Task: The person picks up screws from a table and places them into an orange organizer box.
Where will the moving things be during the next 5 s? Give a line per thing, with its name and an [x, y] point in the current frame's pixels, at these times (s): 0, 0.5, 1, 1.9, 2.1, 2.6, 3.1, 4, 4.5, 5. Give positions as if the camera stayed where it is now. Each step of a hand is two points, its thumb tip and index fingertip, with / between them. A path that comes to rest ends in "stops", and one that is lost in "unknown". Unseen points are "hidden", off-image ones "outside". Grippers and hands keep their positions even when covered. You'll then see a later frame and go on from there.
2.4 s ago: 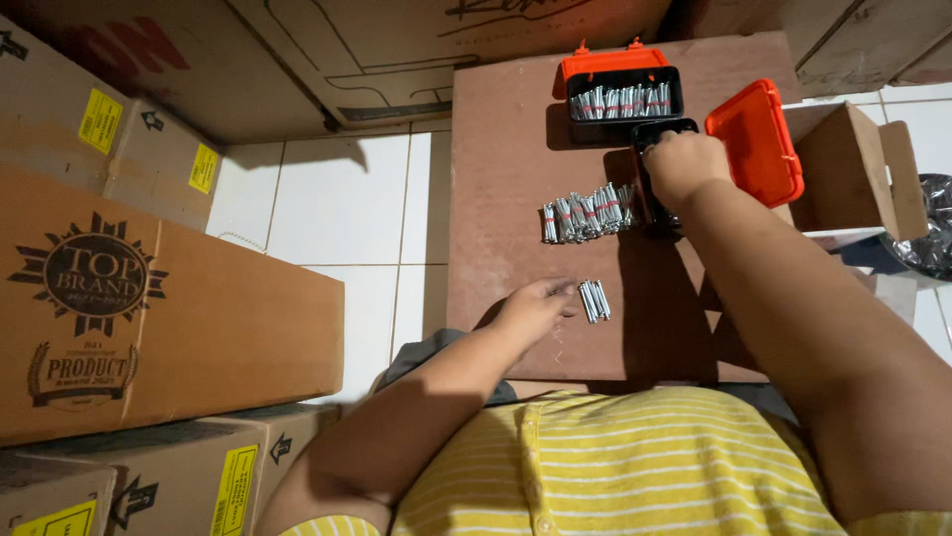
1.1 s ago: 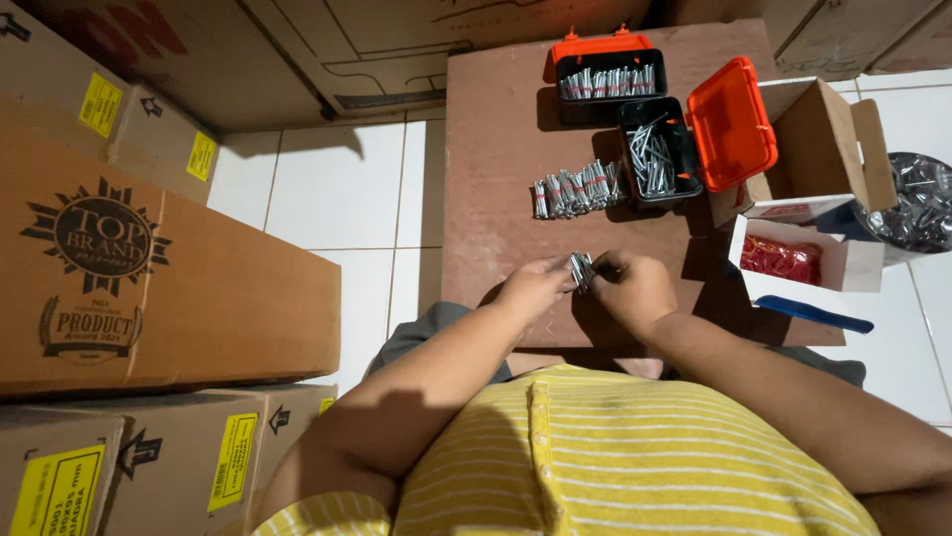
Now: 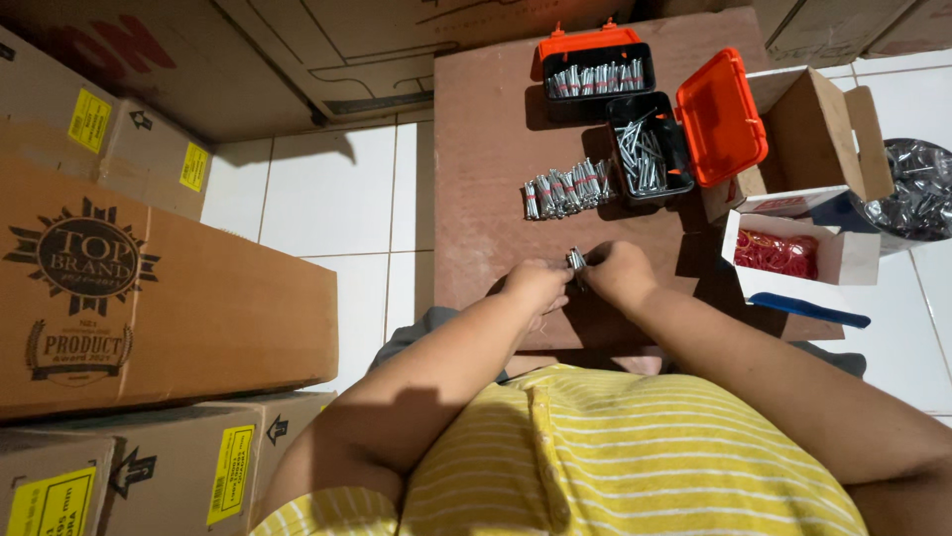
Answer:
bundle of silver screws: [576, 264] [573, 266] [562, 260] [557, 293] [560, 285] [570, 302] [569, 293] [572, 272] [569, 264] [579, 273]
left hand: [574, 276]/[566, 266] [576, 275]/[573, 266] [575, 261]/[577, 260] [563, 268]/[566, 272] [581, 287]/[570, 290] [578, 313]/[574, 318] [579, 300]/[569, 311] [586, 270]/[594, 281] [582, 270]/[579, 290] [564, 292]/[568, 285]
right hand: [583, 269]/[587, 261] [584, 273]/[582, 265] [571, 269]/[572, 259] [552, 327]/[550, 249] [556, 317]/[554, 260] [617, 287]/[611, 250] [754, 259]/[768, 258] [595, 282]/[596, 279] [609, 258]/[584, 245] [571, 287]/[573, 264]

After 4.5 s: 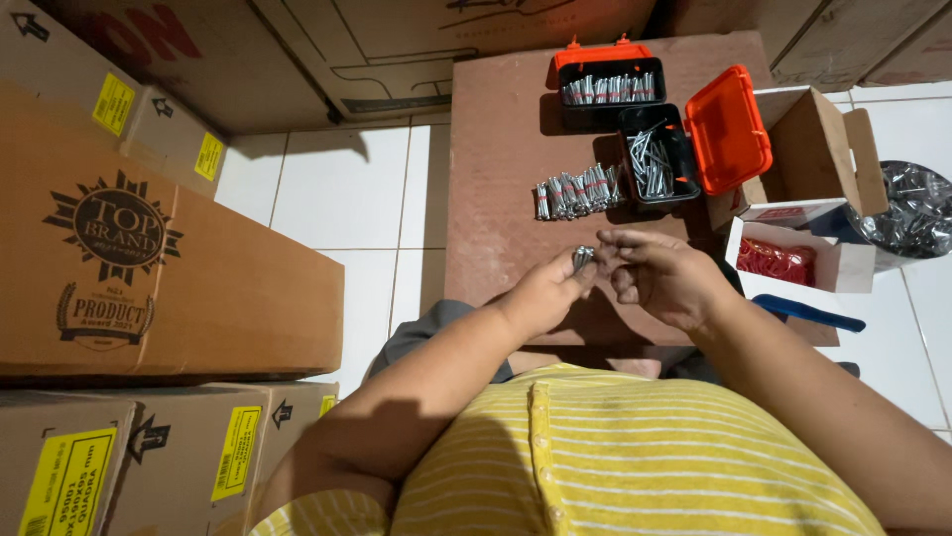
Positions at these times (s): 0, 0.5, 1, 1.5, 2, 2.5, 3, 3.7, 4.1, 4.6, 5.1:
bundle of silver screws: [583, 258] [593, 267] [594, 271] [595, 267] [584, 255] [576, 248] [602, 270] [571, 242] [595, 262] [599, 270] [567, 240]
red rubber band: [598, 259] hidden hidden hidden hidden hidden [595, 272] [583, 257] [587, 264] [591, 273] [573, 255]
left hand: [596, 265]/[592, 284] [576, 286]/[580, 279] [584, 290]/[582, 277] [594, 286]/[582, 282] [585, 275]/[583, 286] [571, 265]/[581, 239] [576, 285]/[578, 281] [578, 250]/[580, 259] [571, 273]/[590, 254] [575, 285]/[575, 281] [574, 247]/[575, 258]
right hand: [623, 252]/[599, 240] [584, 279]/[587, 258] [583, 277]/[582, 269] [591, 273]/[584, 267] [594, 269]/[593, 244] [654, 226]/[667, 257] [596, 288]/[594, 247] [666, 243]/[681, 274] [620, 269]/[603, 225] [601, 282]/[590, 257] [607, 289]/[616, 294]

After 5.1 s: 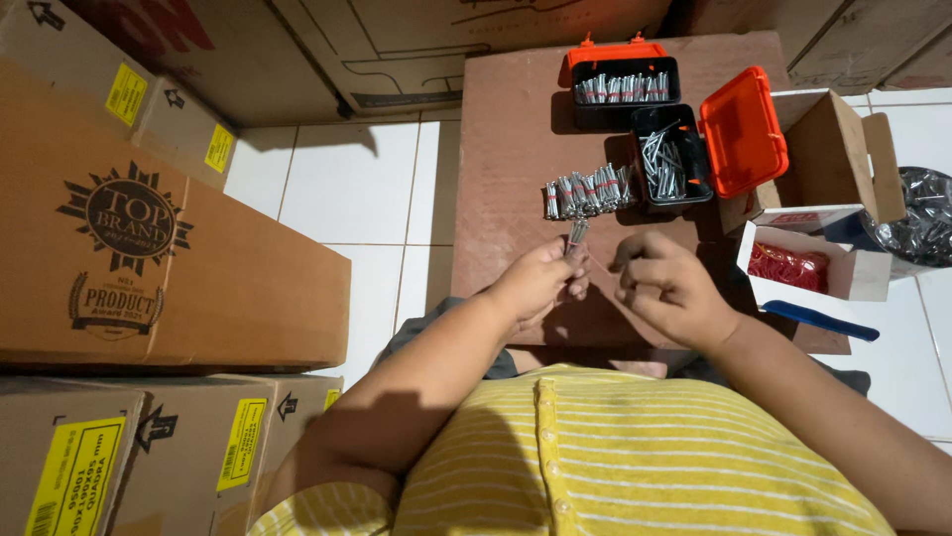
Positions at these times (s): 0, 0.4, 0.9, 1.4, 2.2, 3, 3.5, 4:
bundle of silver screws: [576, 240] [580, 239] [603, 269] [611, 272] [594, 249] [606, 268] [607, 262] [589, 246]
red rubber band: [582, 255] [586, 254] [594, 269] [594, 265] [594, 258] [599, 268] [594, 263] [589, 257]
left hand: [582, 247]/[583, 258] [587, 245]/[588, 261] [577, 278]/[589, 263] [601, 294]/[595, 299] [600, 264]/[592, 277] [576, 280]/[584, 268] [598, 281]/[600, 275] [599, 264]/[596, 274]
right hand: [615, 290]/[625, 295] [658, 244]/[661, 256] [631, 259]/[633, 236] [603, 284]/[609, 260] [607, 306]/[648, 322] [615, 286]/[612, 255] [619, 273]/[616, 239] [598, 307]/[617, 310]

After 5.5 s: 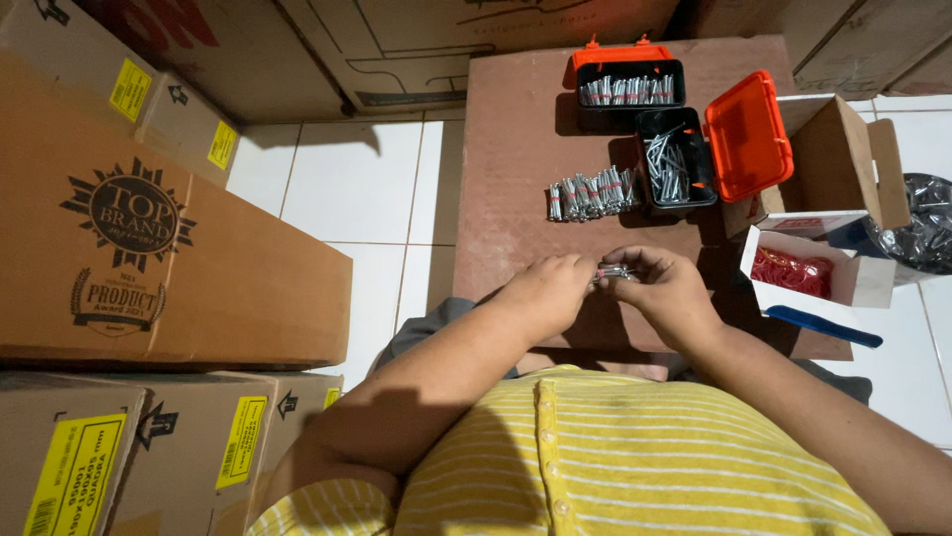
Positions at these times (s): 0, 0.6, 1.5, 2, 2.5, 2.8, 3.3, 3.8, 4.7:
bundle of silver screws: [613, 272] [597, 285] [616, 221] [613, 181] hidden hidden hidden hidden hidden
left hand: [580, 286]/[582, 280] [575, 292]/[578, 286] [554, 283]/[551, 240] [537, 295]/[535, 270] stops
right hand: [596, 285]/[604, 255] [608, 294]/[597, 274] [615, 232]/[612, 218] [620, 188]/[627, 191] [674, 167]/[680, 170] [669, 174]/[677, 175] [663, 169]/[665, 175] stops

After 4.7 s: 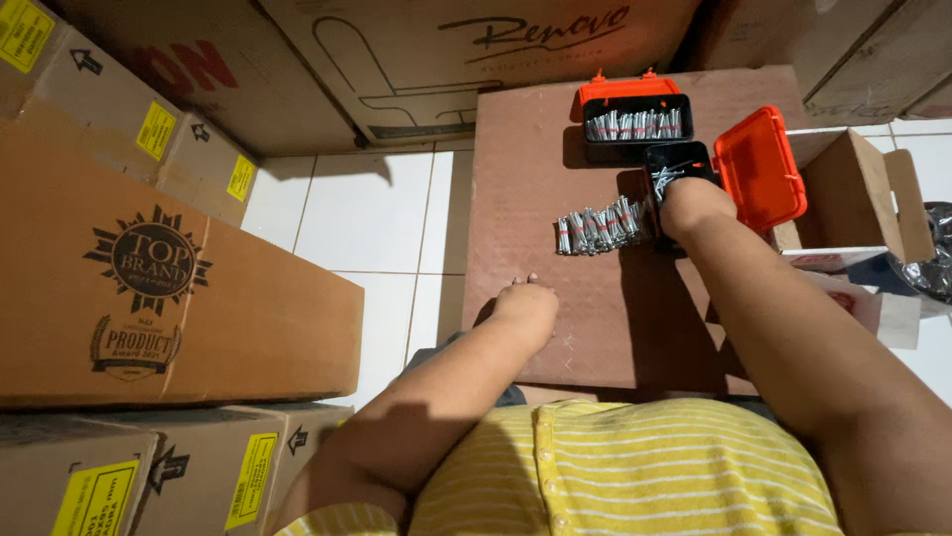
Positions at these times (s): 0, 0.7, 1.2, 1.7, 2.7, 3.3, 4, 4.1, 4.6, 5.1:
few loose silver screws: hidden hidden hidden hidden hidden hidden [615, 286] [611, 292] [608, 297] [605, 309]
left hand: [547, 327]/[548, 297] [551, 326]/[552, 296] [587, 305]/[587, 293] [589, 308]/[591, 297] [577, 300]/[577, 285] [577, 300]/[576, 285] [583, 312]/[584, 290] [587, 312]/[583, 290] [590, 315]/[588, 298] [592, 319]/[588, 297]
right hand: [674, 206]/[674, 208] [613, 310]/[620, 302] [602, 302]/[608, 294] [602, 302]/[603, 285] [683, 199]/[690, 202] [678, 190]/[686, 202] [612, 294]/[628, 291] [611, 300]/[628, 295] [615, 297]/[618, 284] [606, 301]/[602, 286]

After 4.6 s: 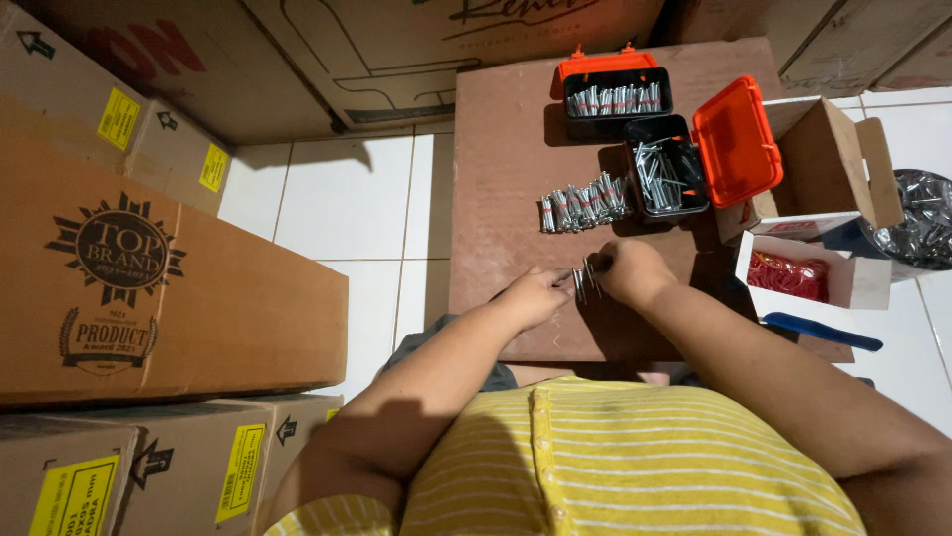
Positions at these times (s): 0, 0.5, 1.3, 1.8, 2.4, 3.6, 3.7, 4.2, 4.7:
few loose silver screws: hidden hidden hidden hidden [657, 175] [593, 283] stops
right hand: [598, 272]/[600, 259] [589, 276]/[584, 262] [655, 178]/[663, 182] [673, 176]/[674, 179] [656, 196]/[659, 182] [598, 283]/[601, 271] [615, 245]/[619, 231] [652, 187]/[661, 186] [663, 170]/[672, 178]

